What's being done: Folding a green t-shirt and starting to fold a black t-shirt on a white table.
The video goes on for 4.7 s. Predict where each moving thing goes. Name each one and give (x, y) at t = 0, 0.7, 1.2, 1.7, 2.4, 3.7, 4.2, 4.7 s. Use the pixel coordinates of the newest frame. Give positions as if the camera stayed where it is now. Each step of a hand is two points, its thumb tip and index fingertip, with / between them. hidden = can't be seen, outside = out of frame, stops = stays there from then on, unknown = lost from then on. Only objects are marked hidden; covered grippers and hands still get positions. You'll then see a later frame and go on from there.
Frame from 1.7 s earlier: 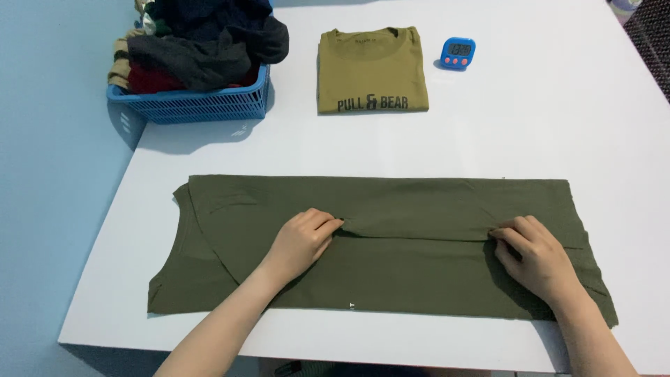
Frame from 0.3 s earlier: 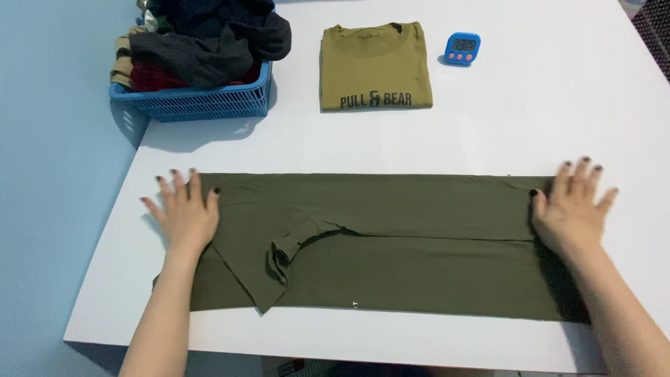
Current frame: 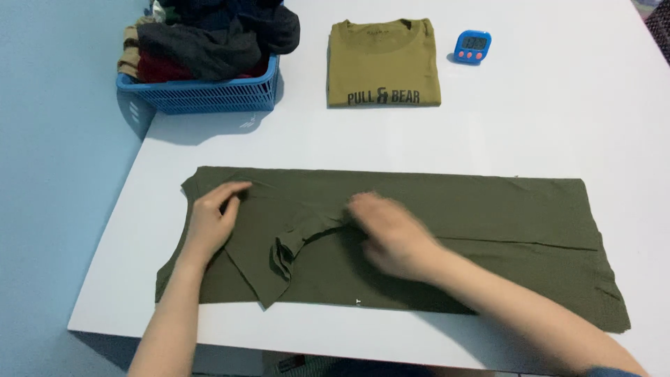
left hand: (233, 198)/(243, 184) (261, 213)/(268, 206) (276, 249)/(269, 193) (249, 214)/(246, 204) (225, 197)/(222, 191) (235, 228)/(240, 193) (228, 219)/(239, 206) (226, 213)/(226, 195)
right hand: (376, 242)/(356, 202) (315, 215)/(318, 209) (329, 193)/(333, 193) (327, 193)/(323, 195) (323, 197)/(313, 190) (313, 240)/(293, 226) (317, 261)/(305, 245) (305, 260)/(303, 251)

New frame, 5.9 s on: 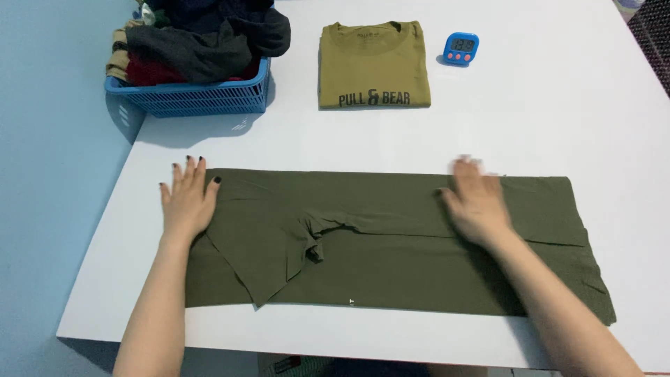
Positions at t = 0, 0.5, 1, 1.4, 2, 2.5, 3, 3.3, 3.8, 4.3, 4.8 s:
dark green t-shirt: (380, 241) (380, 240) (379, 240) (377, 241) (377, 241) (378, 243) (313, 236) stops
left hand: (215, 184)/(201, 160) (200, 180)/(194, 165) (200, 182)/(199, 172) (239, 219)/(230, 193) (276, 245)/(261, 208) (323, 270)/(318, 233) (340, 200)/(342, 184) (366, 221)/(361, 183) (346, 218)/(341, 186) (350, 199)/(340, 169) (342, 180)/(340, 174)
right hand: (444, 191)/(459, 158) (554, 193)/(556, 176) (573, 196)/(585, 169) (550, 221)/(574, 189) (562, 234)/(595, 244) (575, 233)/(573, 213) (374, 224)/(375, 187) (408, 204)/(402, 185) (444, 183)/(440, 171) (441, 183)/(438, 176) (439, 177)/(442, 173)

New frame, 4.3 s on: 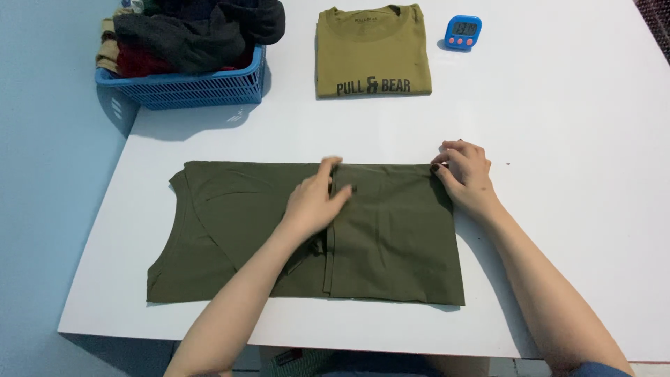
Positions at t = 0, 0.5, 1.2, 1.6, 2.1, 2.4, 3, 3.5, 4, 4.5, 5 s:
left hand: (348, 189)/(338, 159) (340, 170)/(338, 164) (335, 166)/(337, 155) (359, 182)/(356, 158) (353, 192)/(336, 155) (326, 270)/(329, 257) (337, 303)/(339, 292) (327, 295)/(328, 290) (383, 214)/(391, 184) (377, 208)/(347, 169) (386, 195)/(368, 162)
right hand: (441, 172)/(438, 165) (440, 166)/(443, 162) (435, 168)/(446, 163) (416, 190)/(413, 159) (435, 192)/(450, 156) (462, 288)/(457, 263) (454, 311)/(450, 295) (450, 311)/(449, 305) (416, 217)/(409, 180) (414, 202)/(435, 163) (405, 201)/(411, 165)

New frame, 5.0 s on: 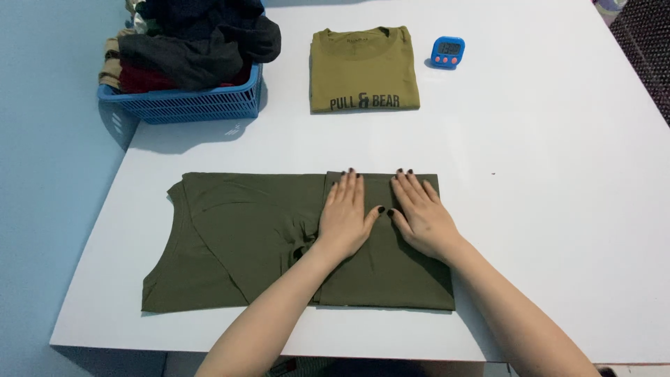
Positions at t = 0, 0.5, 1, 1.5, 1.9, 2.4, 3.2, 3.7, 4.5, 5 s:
dark green t-shirt: (303, 240) (303, 240) (303, 240) (302, 241) (303, 240) (370, 239) (324, 234) (305, 240) (309, 241) (366, 214)
left hand: (377, 204)/(360, 173) (426, 281)/(429, 236) (442, 337)/(459, 303) (441, 312)/(439, 307) (443, 292)/(448, 291) (508, 284)/(522, 278) (359, 293)/(361, 281) (222, 295)/(216, 274) (230, 263)/(226, 260) (317, 155)/(320, 148)
right hand: (395, 210)/(401, 175) (423, 191)/(424, 161) (431, 188)/(423, 166) (448, 200)/(421, 193) (441, 195)/(421, 190) (497, 168)/(490, 160) (412, 126)/(400, 118) (262, 178)/(259, 169) (343, 189)/(355, 181) (416, 184)/(427, 192)

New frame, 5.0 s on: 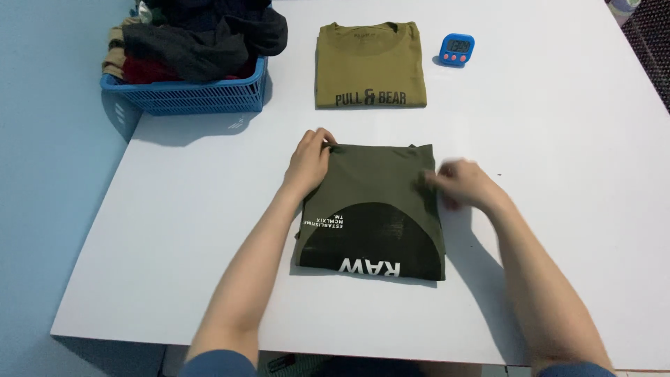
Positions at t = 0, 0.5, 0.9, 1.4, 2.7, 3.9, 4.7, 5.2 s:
left hand: (323, 151)/(326, 144) (314, 141)/(311, 142) (310, 143)/(310, 133) (298, 178)/(299, 173) (312, 220)/(308, 217) (369, 250)/(355, 207) (328, 168)/(304, 144) (306, 161)/(306, 154)
right hand: (422, 182)/(434, 191) (427, 144)/(432, 152) (428, 144)/(434, 152) (441, 178)/(444, 182) (440, 219)/(444, 221) (387, 249)/(397, 208) (396, 169)/(425, 142) (319, 174)/(336, 164)

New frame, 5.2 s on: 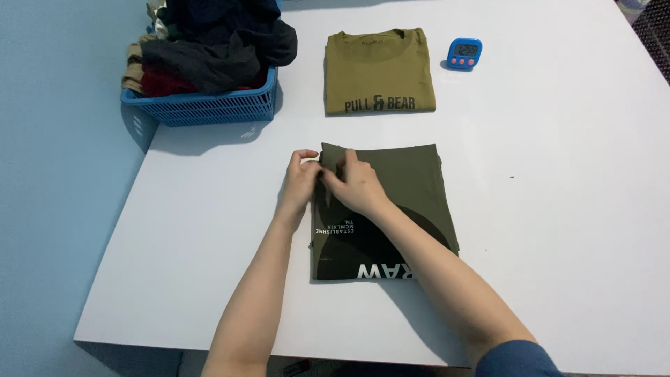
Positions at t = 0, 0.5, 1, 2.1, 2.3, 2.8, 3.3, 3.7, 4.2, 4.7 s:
dark green t-shirt: (382, 213) (378, 218) (388, 229) (386, 232) (386, 231) (383, 211) (383, 210) (385, 209) (383, 215) (383, 215)
left hand: (316, 164)/(316, 157) (323, 163)/(329, 150) (282, 193)/(274, 182) (331, 167)/(332, 165) (333, 166)/(332, 164) (330, 150)/(324, 139) (319, 220)/(317, 225) (320, 224)/(323, 229) (318, 238)/(309, 221) (370, 245)/(364, 208)
right hand: (329, 175)/(345, 165) (333, 180)/(338, 167) (490, 249)/(493, 245) (439, 168)/(438, 167) (437, 166)/(437, 162) (440, 154)/(445, 143) (449, 235)/(453, 246) (454, 232)/(459, 239) (446, 245)/(456, 231) (382, 251)/(385, 213)

